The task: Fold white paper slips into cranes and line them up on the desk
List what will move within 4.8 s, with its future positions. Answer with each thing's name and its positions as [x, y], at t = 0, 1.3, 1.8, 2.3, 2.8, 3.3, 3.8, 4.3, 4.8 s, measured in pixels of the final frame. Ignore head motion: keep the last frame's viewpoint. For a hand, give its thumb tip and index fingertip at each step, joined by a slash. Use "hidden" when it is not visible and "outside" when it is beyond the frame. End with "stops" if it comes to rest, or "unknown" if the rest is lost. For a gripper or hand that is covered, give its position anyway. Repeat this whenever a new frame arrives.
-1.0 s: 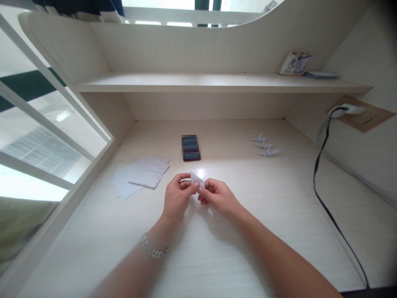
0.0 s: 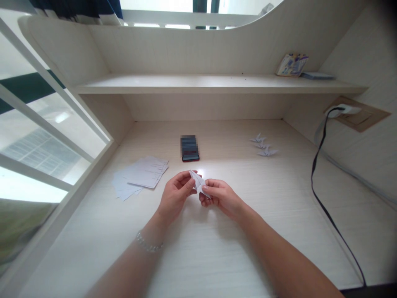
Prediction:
left hand: [195, 181]/[197, 174] [202, 188]/[197, 183] [201, 186]/[199, 187] [200, 186]/[194, 179] [199, 185]/[192, 177] [198, 184]/[190, 175] [193, 179]/[189, 174] [199, 186]/[198, 183] [200, 185]/[198, 183]
right hand: [202, 188]/[202, 192] [205, 180]/[199, 177] [204, 183]/[202, 179] [204, 184]/[206, 177] [202, 185]/[205, 176] [200, 191]/[201, 182] [203, 189]/[200, 188] [204, 187]/[200, 186] [202, 186]/[201, 184]

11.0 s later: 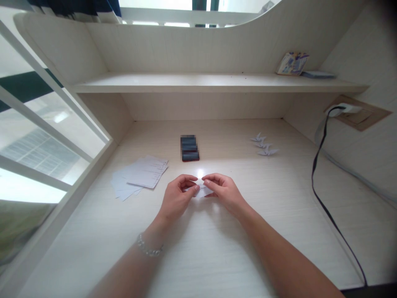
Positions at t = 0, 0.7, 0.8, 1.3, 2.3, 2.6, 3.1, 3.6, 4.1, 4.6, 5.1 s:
partly folded white paper: [202, 190] [200, 191] [200, 191] [201, 192] [201, 191] [202, 194] [201, 194] [202, 195] [202, 192] [198, 181] [201, 176]
left hand: [199, 187]/[197, 181] [199, 188]/[198, 182] [199, 188]/[198, 182] [200, 187]/[199, 183] [200, 189]/[197, 184] [201, 192]/[199, 186] [199, 191]/[198, 186] [197, 192]/[200, 185] [197, 189]/[198, 184] [193, 180]/[190, 175] [202, 184]/[205, 177]
right hand: [204, 183]/[202, 180] [203, 188]/[203, 182] [203, 188]/[203, 183] [203, 188]/[205, 184] [204, 190]/[203, 183] [206, 195]/[204, 189] [204, 192]/[204, 185] [207, 192]/[208, 185] [210, 190]/[207, 182] [210, 179]/[205, 177] [204, 179]/[201, 177]

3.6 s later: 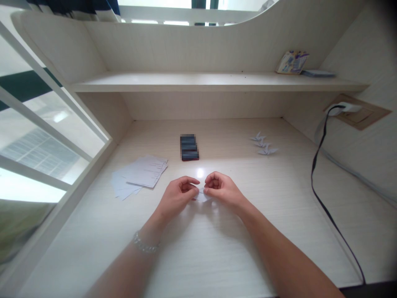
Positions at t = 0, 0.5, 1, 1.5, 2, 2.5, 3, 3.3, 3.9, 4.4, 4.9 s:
partly folded white paper: [202, 195] [202, 191] [197, 180] [200, 175] [199, 184] [200, 188] stops
left hand: [196, 191]/[200, 184] [196, 188]/[198, 183] [193, 179]/[190, 174] [201, 183]/[205, 177] [200, 184]/[201, 180] [199, 187]/[200, 185] [200, 188]/[201, 186] [198, 188]/[200, 186] [200, 187]/[199, 184] [198, 186]/[199, 180] [198, 188]/[201, 184]
right hand: [206, 191]/[207, 184] [209, 189]/[206, 181] [209, 178]/[204, 176] [203, 179]/[201, 176] [202, 183]/[200, 185] [202, 187]/[200, 186] [203, 188]/[202, 186] [204, 189]/[201, 186] [202, 186]/[200, 184] stops

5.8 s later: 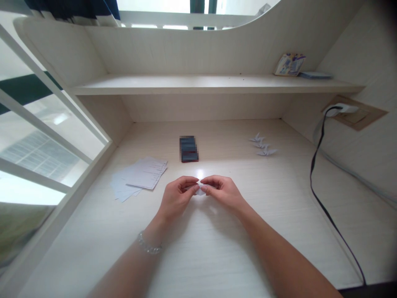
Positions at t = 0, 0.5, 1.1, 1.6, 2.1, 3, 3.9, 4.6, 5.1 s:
right hand: [203, 187]/[200, 184] [205, 187]/[202, 187] [204, 187]/[201, 191] stops

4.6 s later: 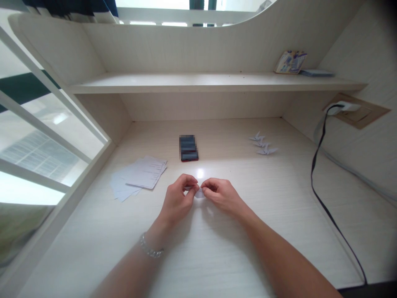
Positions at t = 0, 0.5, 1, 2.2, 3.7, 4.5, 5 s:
right hand: [206, 190]/[201, 193] [205, 188]/[201, 190] [207, 193]/[205, 197] [206, 185]/[205, 190] [203, 185]/[200, 181] [202, 189]/[200, 186] [203, 190]/[200, 188]

